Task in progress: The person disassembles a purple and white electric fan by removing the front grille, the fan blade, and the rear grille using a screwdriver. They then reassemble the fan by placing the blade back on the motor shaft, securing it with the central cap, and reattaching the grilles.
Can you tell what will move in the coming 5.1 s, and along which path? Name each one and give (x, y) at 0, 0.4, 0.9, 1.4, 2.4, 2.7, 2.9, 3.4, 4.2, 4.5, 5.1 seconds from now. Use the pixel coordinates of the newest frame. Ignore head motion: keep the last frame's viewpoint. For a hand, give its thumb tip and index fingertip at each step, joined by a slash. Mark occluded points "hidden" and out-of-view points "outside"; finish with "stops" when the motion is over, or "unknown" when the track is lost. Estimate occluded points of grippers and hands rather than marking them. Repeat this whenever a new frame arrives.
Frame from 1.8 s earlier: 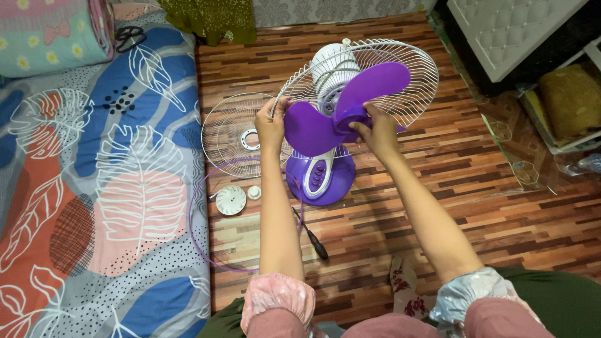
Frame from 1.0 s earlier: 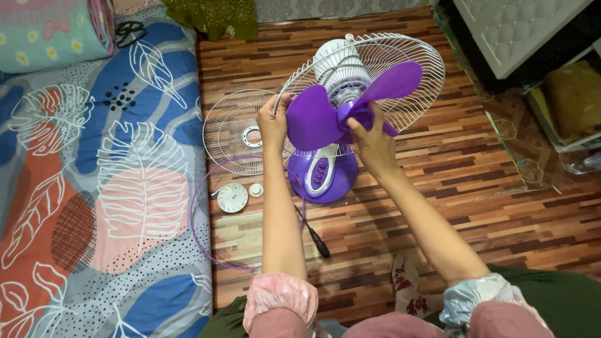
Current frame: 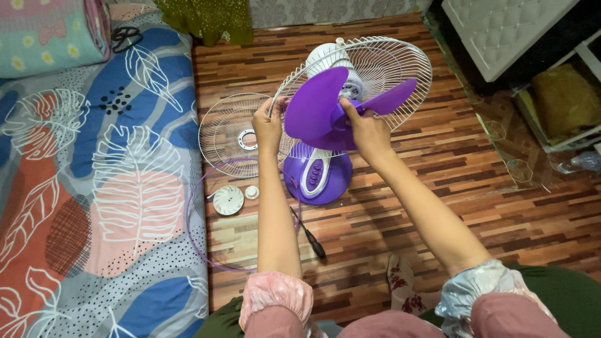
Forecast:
right hand: (351, 119)/(341, 99) (350, 122)/(349, 100) (349, 123)/(356, 98) (350, 124)/(358, 99) (353, 122)/(358, 101) (349, 123)/(354, 98) (350, 124)/(350, 101) (352, 125)/(350, 109) (352, 127)/(353, 111) (352, 126)/(351, 108) (343, 131)/(352, 108)

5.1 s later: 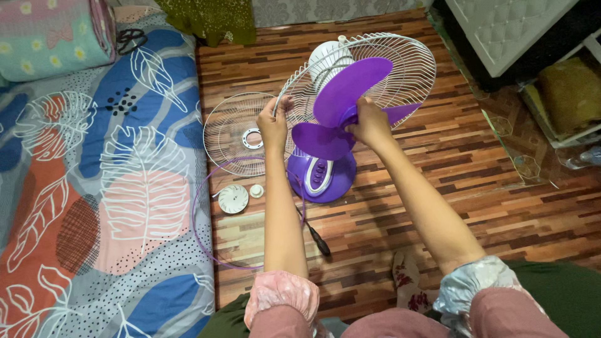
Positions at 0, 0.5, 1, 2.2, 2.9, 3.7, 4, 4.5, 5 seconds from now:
purple three-blade fan propeller: (350, 115) (349, 118) (349, 119) (350, 121) (352, 124) (365, 140) (372, 153) (408, 173) (433, 172)
left hand: (286, 97)/(289, 98) (286, 98)/(289, 99) (285, 98)/(288, 98) (285, 96)/(288, 99) (284, 97)/(287, 96) (280, 123)/(272, 117) (305, 171)/(299, 163) (349, 182)/(343, 169) (379, 169)/(379, 165)
right hand: (347, 131)/(356, 108) (352, 129)/(355, 111) (350, 128)/(353, 114) (353, 131)/(354, 113) (354, 134)/(356, 118) (364, 148)/(367, 137) (369, 157)/(374, 150) (403, 176)/(404, 170) (423, 176)/(424, 172)

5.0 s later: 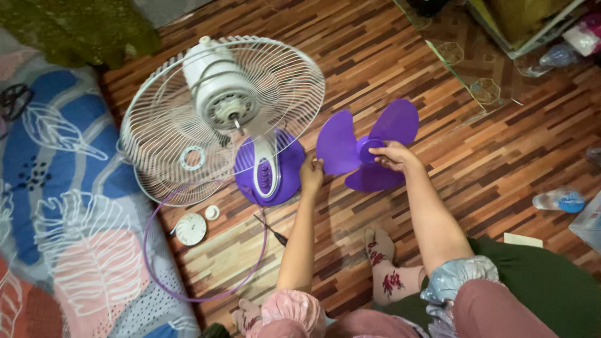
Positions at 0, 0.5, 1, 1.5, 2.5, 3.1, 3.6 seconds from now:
purple three-blade fan propeller: (370, 149) (360, 127) (352, 118) (350, 112) (345, 114) stops
left hand: (322, 158)/(322, 153) (314, 145)/(310, 138) (307, 140)/(307, 138) (331, 154)/(328, 150) (309, 162)/(314, 157) (273, 165)/(273, 160) (221, 164)/(199, 155)
right hand: (369, 151)/(371, 145) (384, 140)/(386, 136) (380, 143)/(379, 141) (366, 144)/(366, 142) (355, 149)/(356, 146) (309, 169)/(304, 165) (272, 108)/(276, 98)

